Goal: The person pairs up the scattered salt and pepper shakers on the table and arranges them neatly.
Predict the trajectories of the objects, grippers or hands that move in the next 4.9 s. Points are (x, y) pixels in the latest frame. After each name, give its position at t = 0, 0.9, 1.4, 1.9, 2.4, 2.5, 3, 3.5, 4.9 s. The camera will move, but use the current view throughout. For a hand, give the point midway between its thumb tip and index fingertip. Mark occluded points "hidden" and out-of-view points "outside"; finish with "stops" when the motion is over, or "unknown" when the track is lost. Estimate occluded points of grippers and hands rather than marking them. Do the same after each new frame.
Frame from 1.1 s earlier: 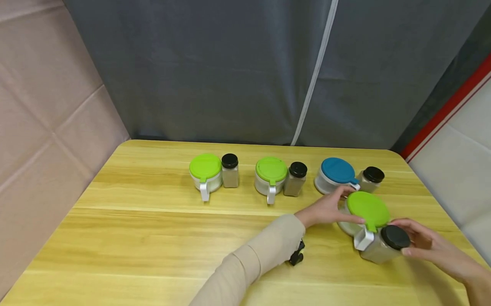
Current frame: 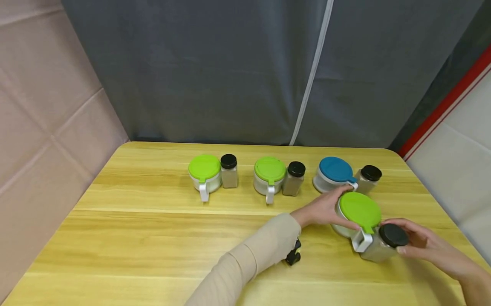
green-lidded seasoning jar: (357, 215) (342, 222) (325, 229) (300, 242) (276, 242) (272, 242) (251, 240) (234, 236) (196, 222)
black-capped glass shaker: (383, 242) (382, 236) (382, 233) (375, 235) (361, 235) (357, 236) (341, 236) (327, 234) (285, 227)
left hand: (358, 208) (345, 216) (328, 224) (302, 236) (277, 237) (273, 237) (253, 235) (233, 233) (194, 218)
right hand: (393, 235) (393, 228) (393, 223) (385, 225) (371, 225) (368, 225) (349, 226) (333, 224) (287, 218)

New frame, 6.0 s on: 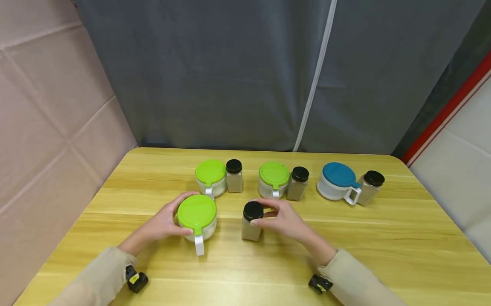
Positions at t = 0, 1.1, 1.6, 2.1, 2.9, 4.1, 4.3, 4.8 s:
black-capped glass shaker: (252, 221) (228, 219) stops
left hand: (194, 213) (195, 215) (195, 214) (193, 211) (206, 197) (284, 239) (289, 237) (307, 232)
right hand: (251, 213) (224, 213) (223, 213) (222, 214) (254, 215) (304, 230) (313, 229) (331, 225)

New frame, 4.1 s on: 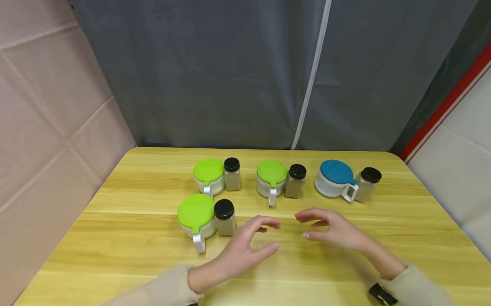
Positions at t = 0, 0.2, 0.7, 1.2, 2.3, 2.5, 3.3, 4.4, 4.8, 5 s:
left hand: (280, 236) (286, 234) (304, 229) (312, 222) (322, 212) (323, 210) (325, 193) (333, 176) (335, 173) (336, 172)
right hand: (301, 226) (310, 226) (328, 222) (346, 215) (374, 204) (377, 202) (381, 193) (378, 180) (374, 179) (374, 178)

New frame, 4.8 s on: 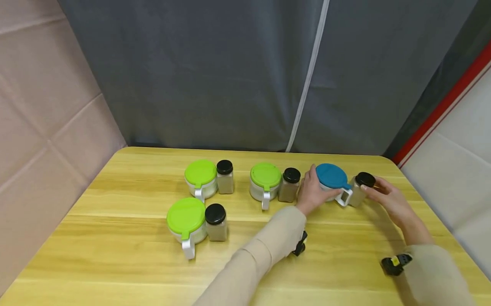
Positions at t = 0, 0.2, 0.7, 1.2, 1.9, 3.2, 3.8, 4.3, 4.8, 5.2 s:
blue-lidded seasoning jar: (331, 181) (330, 181) (331, 181) (334, 188) (334, 201) (305, 242) (286, 244) (278, 241) (272, 238) (269, 232)
black-capped glass shaker: (361, 189) (361, 189) (361, 189) (362, 190) (365, 195) (347, 217) (334, 227) (323, 232) (312, 232) (305, 230)
left hand: (329, 177) (330, 176) (332, 176) (335, 183) (337, 197) (308, 235) (289, 239) (280, 237) (274, 233) (270, 229)
right hand: (368, 183) (368, 182) (367, 182) (368, 183) (371, 190) (356, 211) (341, 218) (328, 224) (316, 225) (307, 223)

